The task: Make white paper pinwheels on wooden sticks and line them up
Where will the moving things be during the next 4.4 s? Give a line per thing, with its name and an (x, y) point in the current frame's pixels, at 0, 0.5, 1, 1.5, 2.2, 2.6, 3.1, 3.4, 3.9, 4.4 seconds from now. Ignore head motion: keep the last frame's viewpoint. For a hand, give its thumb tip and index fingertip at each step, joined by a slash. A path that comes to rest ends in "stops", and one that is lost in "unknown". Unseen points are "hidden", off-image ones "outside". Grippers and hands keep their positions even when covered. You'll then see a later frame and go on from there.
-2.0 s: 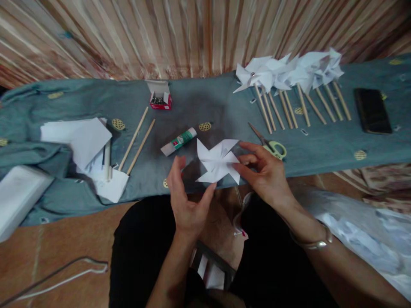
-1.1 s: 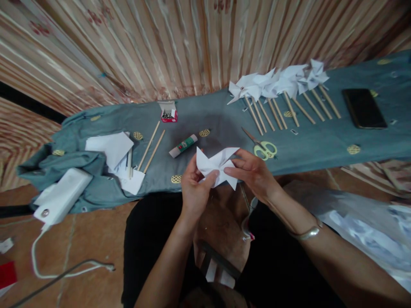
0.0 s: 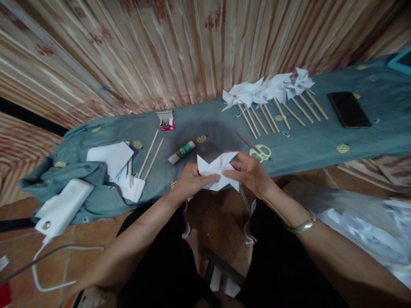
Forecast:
white paper pinwheel: (220, 173) (216, 170) (207, 169) (193, 163) (180, 156) (171, 151) (161, 146) (162, 144) (161, 143) (169, 144)
left hand: (223, 177)/(218, 176) (218, 174)/(213, 173) (211, 172)/(207, 171) (196, 165)/(193, 164) (182, 157)/(180, 156) (170, 152)/(170, 152) (161, 147)/(161, 147) (162, 146)/(163, 146) (160, 145)/(161, 145) (169, 145)/(169, 145)
right hand: (222, 173)/(222, 158) (216, 171)/(219, 159) (209, 170)/(211, 159) (217, 147)/(214, 149) (201, 139)/(202, 141) (181, 128)/(177, 127) (166, 124)/(168, 126) (166, 124)/(168, 126) (160, 119)/(160, 124) (201, 137)/(206, 142)

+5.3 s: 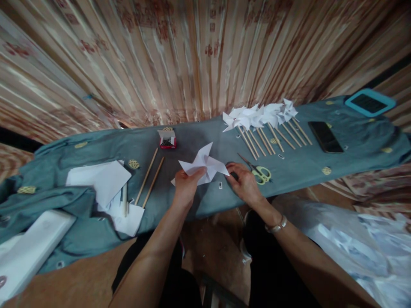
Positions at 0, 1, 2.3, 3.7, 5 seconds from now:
white paper pinwheel: (204, 167) (205, 167) (216, 174) (215, 176) (217, 180)
left hand: (208, 168)/(203, 167) (209, 169)/(204, 168) (220, 180)/(217, 180) (220, 183)/(218, 181) (221, 182)/(214, 183)
right hand: (228, 174)/(224, 175) (226, 177)/(224, 178) (225, 184)/(224, 185) (224, 183)/(224, 185) (231, 177)/(230, 168)

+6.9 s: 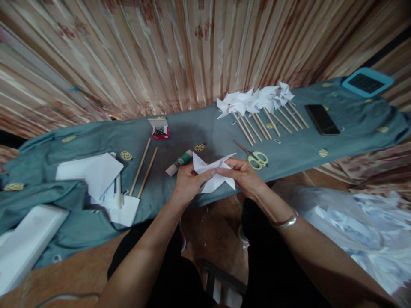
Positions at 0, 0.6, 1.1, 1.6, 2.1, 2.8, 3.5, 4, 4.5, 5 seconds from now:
white paper pinwheel: (214, 173) (215, 173) (213, 171) (213, 172) (206, 171) (221, 166) (226, 213) (219, 202) (214, 195) (212, 193)
wooden stick: (148, 173) (148, 173) (148, 173) (148, 173) (148, 173) (148, 166) (210, 220) (214, 215) stops
metal thumbtack: (216, 171) (216, 171) (214, 170) (213, 172) (207, 171) (223, 166) hidden hidden hidden hidden
left hand: (217, 172)/(212, 170) (218, 171)/(212, 171) (217, 170)/(211, 169) (216, 173)/(211, 170) (196, 166)/(198, 168) (149, 163)/(153, 159) (216, 204)/(216, 201) (218, 206)/(216, 206) stops
right hand: (216, 171)/(215, 168) (216, 171)/(215, 169) (216, 170)/(216, 169) (214, 172)/(212, 169) (209, 172)/(208, 170) (224, 167)/(223, 165) (235, 213)/(231, 210) (229, 203)/(224, 203) (225, 195)/(218, 193) (225, 192)/(215, 188)

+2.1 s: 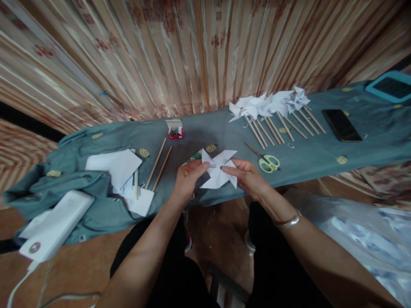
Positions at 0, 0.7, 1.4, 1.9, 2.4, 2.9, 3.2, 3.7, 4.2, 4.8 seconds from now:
white paper pinwheel: (218, 169) (233, 165) (237, 208) (229, 199) (224, 193) (222, 191) (222, 193) stops
wooden stick: (162, 169) (163, 162) (221, 215) (224, 212) (223, 212) (222, 212) (222, 214) (222, 214) (221, 216) (219, 212)
metal thumbtack: (219, 169) (234, 165) hidden hidden hidden hidden hidden hidden hidden hidden
left hand: (209, 163)/(210, 166) (165, 159)/(167, 156) (227, 200)/(226, 198) (228, 204)/(225, 205) (227, 201)/(227, 205) (227, 202)/(226, 205) (229, 206)/(225, 206) (228, 205)/(225, 208) (226, 208)/(226, 208) (226, 203)/(226, 206)
right hand: (221, 169)/(219, 168) (236, 165)/(234, 164) (246, 208)/(242, 206) (239, 201)/(234, 201) (235, 194)/(228, 191) (235, 191)/(225, 187) (234, 193)/(226, 188) (234, 190)/(226, 189) (234, 190)/(229, 192) (234, 192)/(229, 192)

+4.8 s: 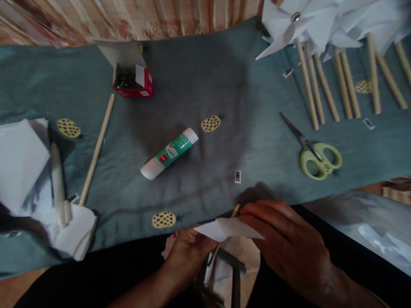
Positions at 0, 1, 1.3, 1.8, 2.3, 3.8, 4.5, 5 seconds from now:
white paper pinwheel: (225, 229) (226, 230) (227, 229) (228, 229) (247, 253) (236, 231) (234, 224) (234, 224)
left hand: (231, 238)/(230, 235) (231, 237)/(228, 241) (232, 235)/(230, 242) (235, 237)/(230, 241) (226, 253)/(227, 238) (235, 240)/(233, 242) (230, 231)/(224, 245) (229, 233)/(223, 244)
right hand: (251, 229)/(239, 222) (251, 229)/(238, 221) (251, 227)/(237, 221) (252, 225)/(237, 220) (275, 256)/(262, 252) (263, 234)/(252, 226) (262, 228)/(250, 217) (263, 223)/(250, 217)

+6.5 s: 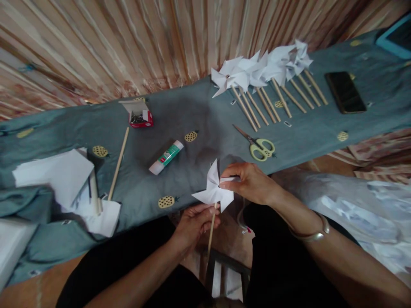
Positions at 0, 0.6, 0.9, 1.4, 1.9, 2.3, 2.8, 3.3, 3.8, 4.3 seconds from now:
wooden stick: (213, 222) (215, 230) (216, 234) (221, 238) (226, 238) (226, 241) (226, 238) (227, 237) (217, 239) (204, 240)
left hand: (221, 208)/(220, 206) (222, 212)/(221, 208) (223, 215)/(222, 210) (223, 215)/(226, 215) (227, 215)/(225, 212) (229, 220)/(227, 213) (228, 217)/(226, 210) (229, 217)/(228, 209) (223, 218)/(221, 210) (217, 218)/(217, 212)

